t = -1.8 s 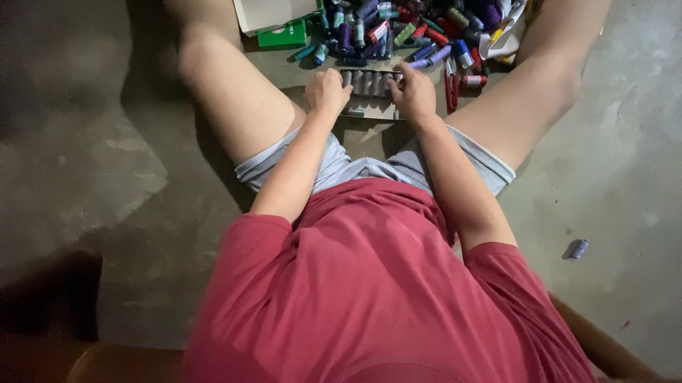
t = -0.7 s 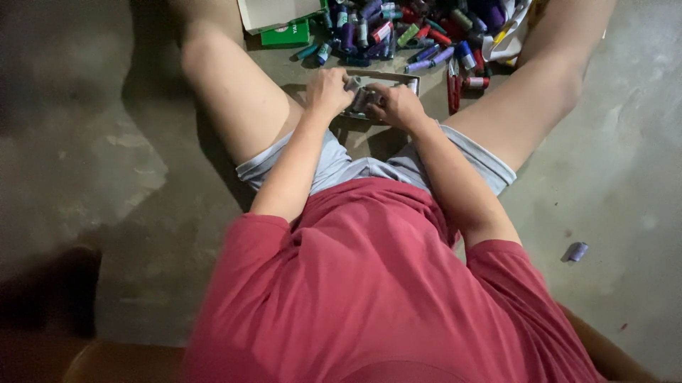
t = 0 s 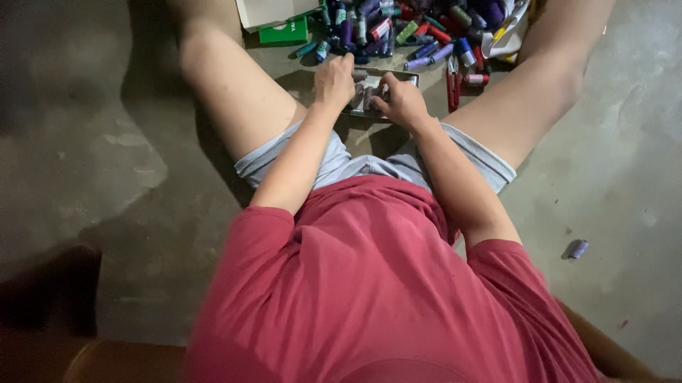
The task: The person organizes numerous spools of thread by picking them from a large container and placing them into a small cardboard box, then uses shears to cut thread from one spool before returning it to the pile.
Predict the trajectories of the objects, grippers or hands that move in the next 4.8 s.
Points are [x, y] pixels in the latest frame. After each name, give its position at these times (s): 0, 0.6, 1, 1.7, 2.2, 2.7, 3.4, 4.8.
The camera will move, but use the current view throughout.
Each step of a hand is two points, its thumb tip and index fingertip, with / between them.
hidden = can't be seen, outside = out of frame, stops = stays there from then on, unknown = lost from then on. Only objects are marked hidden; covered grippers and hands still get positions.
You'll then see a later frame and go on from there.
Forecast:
gray thread spool: hidden hidden [369, 84] [352, 85] stops
left hand: [344, 73]/[349, 69] [353, 95]/[347, 88] [364, 89]/[363, 80] [343, 92]/[339, 83] [349, 103]/[348, 100] [351, 94]/[351, 96] [351, 96]/[352, 95] [355, 100]/[358, 93]
right hand: [372, 99]/[382, 85] [374, 96]/[382, 94] [372, 91]/[371, 78] [359, 93]/[365, 82] [365, 88]/[371, 85] [363, 104]/[378, 103] [363, 105]/[381, 97] [380, 97]/[382, 99]

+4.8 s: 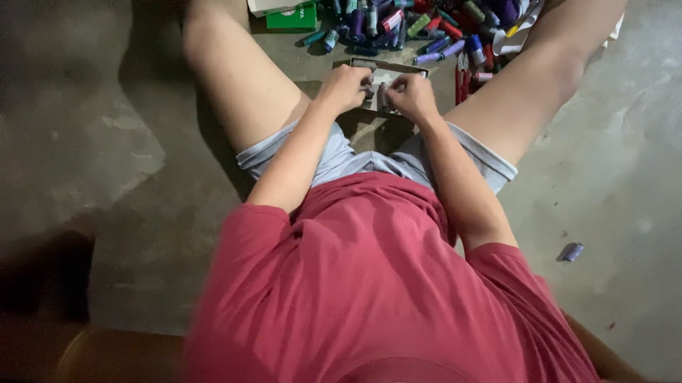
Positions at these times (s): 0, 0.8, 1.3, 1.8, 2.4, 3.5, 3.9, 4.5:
gray thread spool: [383, 96] [381, 91] [387, 70] [386, 68] [391, 69] stops
gray thread spool: hidden hidden hidden hidden [398, 87] [389, 79] [385, 78] hidden
left hand: [363, 92]/[367, 85] [365, 97]/[364, 95] [357, 95]/[363, 87] [355, 94]/[358, 76] [372, 82]/[370, 73] [374, 82]/[375, 79] [373, 81]/[374, 78] [381, 88]/[384, 80]
right hand: [389, 89]/[391, 92] [379, 98]/[396, 98] [391, 81]/[400, 74] [391, 78]/[398, 67] [391, 98]/[409, 94] [403, 99]/[402, 78] [389, 91]/[391, 83] [388, 89]/[388, 83]

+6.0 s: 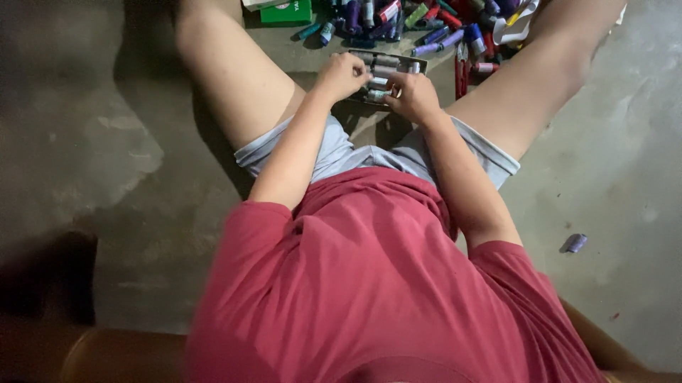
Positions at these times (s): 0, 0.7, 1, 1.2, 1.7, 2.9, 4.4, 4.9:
left hand: [372, 75]/[365, 80] [358, 84]/[357, 82] [356, 90]/[356, 88] [352, 87]/[353, 87] [355, 66]/[351, 39] [353, 58]/[351, 43] [447, 82]/[447, 56] [374, 24]/outside
right hand: [386, 98]/[390, 91] [411, 69]/[428, 75] [405, 72]/[424, 83] [411, 75]/[426, 80] [415, 67]/[421, 58] [425, 70]/[437, 77] [472, 35]/[488, 21] [465, 38]/[472, 32]

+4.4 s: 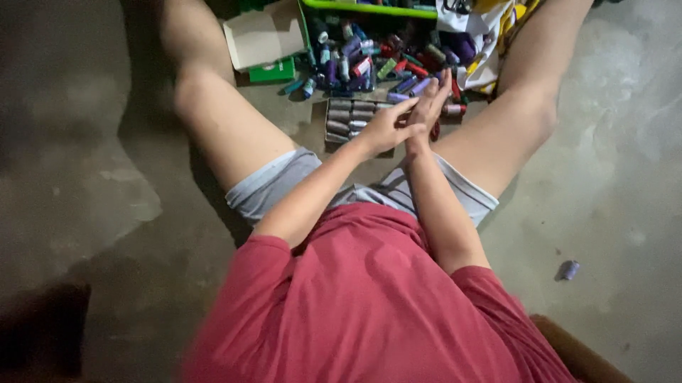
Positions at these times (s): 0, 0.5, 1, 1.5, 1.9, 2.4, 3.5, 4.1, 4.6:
gray spool with white label: hidden [350, 64] [373, 99] [392, 113] stops
left hand: [420, 120]/[419, 97] [354, 74]/[355, 41] [381, 103]/[377, 82] [372, 120]/[372, 101] [370, 120]/[369, 108] [366, 113]/[370, 102] [336, 93]/[339, 85] [296, 61]/[302, 76] [339, 65]/[329, 54]
right hand: [439, 79]/[452, 67] [433, 82]/[439, 76] [381, 99]/[375, 96] [395, 117]/[399, 107] [395, 123]/[398, 109] [398, 114]/[408, 102] [395, 124]/[406, 108] [395, 119]/[413, 93] [407, 105]/[419, 88]

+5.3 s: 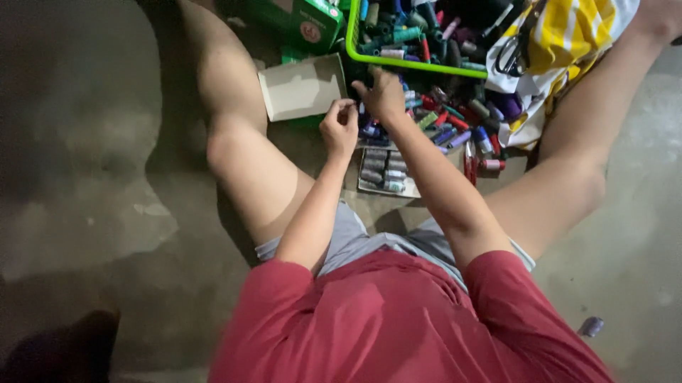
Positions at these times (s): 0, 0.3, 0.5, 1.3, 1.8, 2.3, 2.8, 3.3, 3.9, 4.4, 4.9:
large black thread cone: [360, 81] [370, 88] [413, 94] [382, 74] [334, 52] [323, 52] stops
green and white box lid: [304, 87] [304, 87] [304, 87] [284, 92] [275, 75] [269, 76] [276, 78] stops
purple spool with pale label: hidden hidden hidden hidden hidden hidden [329, 94] [337, 87] [401, 124] [385, 112] [392, 110]
blue thread spool: hidden hidden hidden hidden hidden hidden hidden hidden [487, 102] [469, 95] [453, 107]
left hand: [351, 104]/[353, 102] [340, 98]/[341, 96] [346, 93]/[349, 104] [308, 100]/[297, 93] [288, 85]/[286, 85] [302, 80]/[297, 70] [336, 99]/[334, 87] [337, 100]/[332, 79] [392, 126]/[392, 117] [380, 116]/[378, 106] [388, 117]/[393, 117]
right hand: [356, 84]/[372, 81] [387, 94]/[390, 91] [436, 98]/[439, 93] [367, 79]/[371, 55] [321, 52]/[321, 30] [318, 58]/[315, 20] [409, 116]/[408, 107] [465, 159]/[465, 155] [480, 97]/[486, 94] [473, 95]/[469, 104] [457, 110]/[453, 109]

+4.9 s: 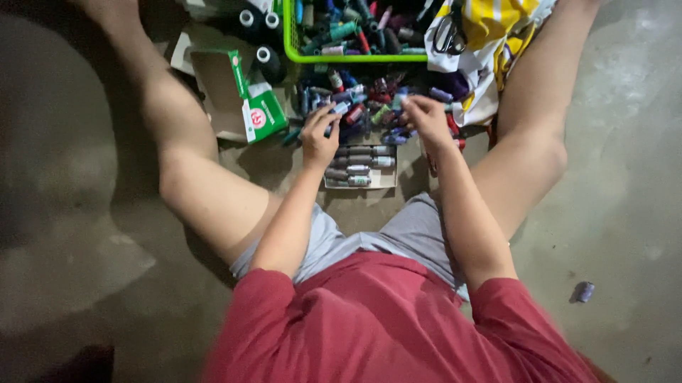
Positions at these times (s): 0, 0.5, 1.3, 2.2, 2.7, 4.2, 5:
purple spool with pale label: [339, 110] [336, 108] [316, 105] [316, 105] [317, 103] hidden hidden
blue thread spool: [401, 99] [379, 80] hidden hidden hidden hidden hidden
olive gray thread spool: hidden hidden hidden outside outside [380, 272] [385, 254]
left hand: [337, 117]/[341, 116] [332, 108]/[336, 104] [321, 97]/[325, 91] [323, 93]/[326, 90] [325, 94]/[329, 91] [371, 294]/[360, 254] [378, 254]/[381, 255]
right hand: [404, 101]/[402, 100] [381, 84]/[380, 73] [301, 17]/[310, 17] outside outside [389, 274]/[399, 257] [390, 252]/[396, 243]

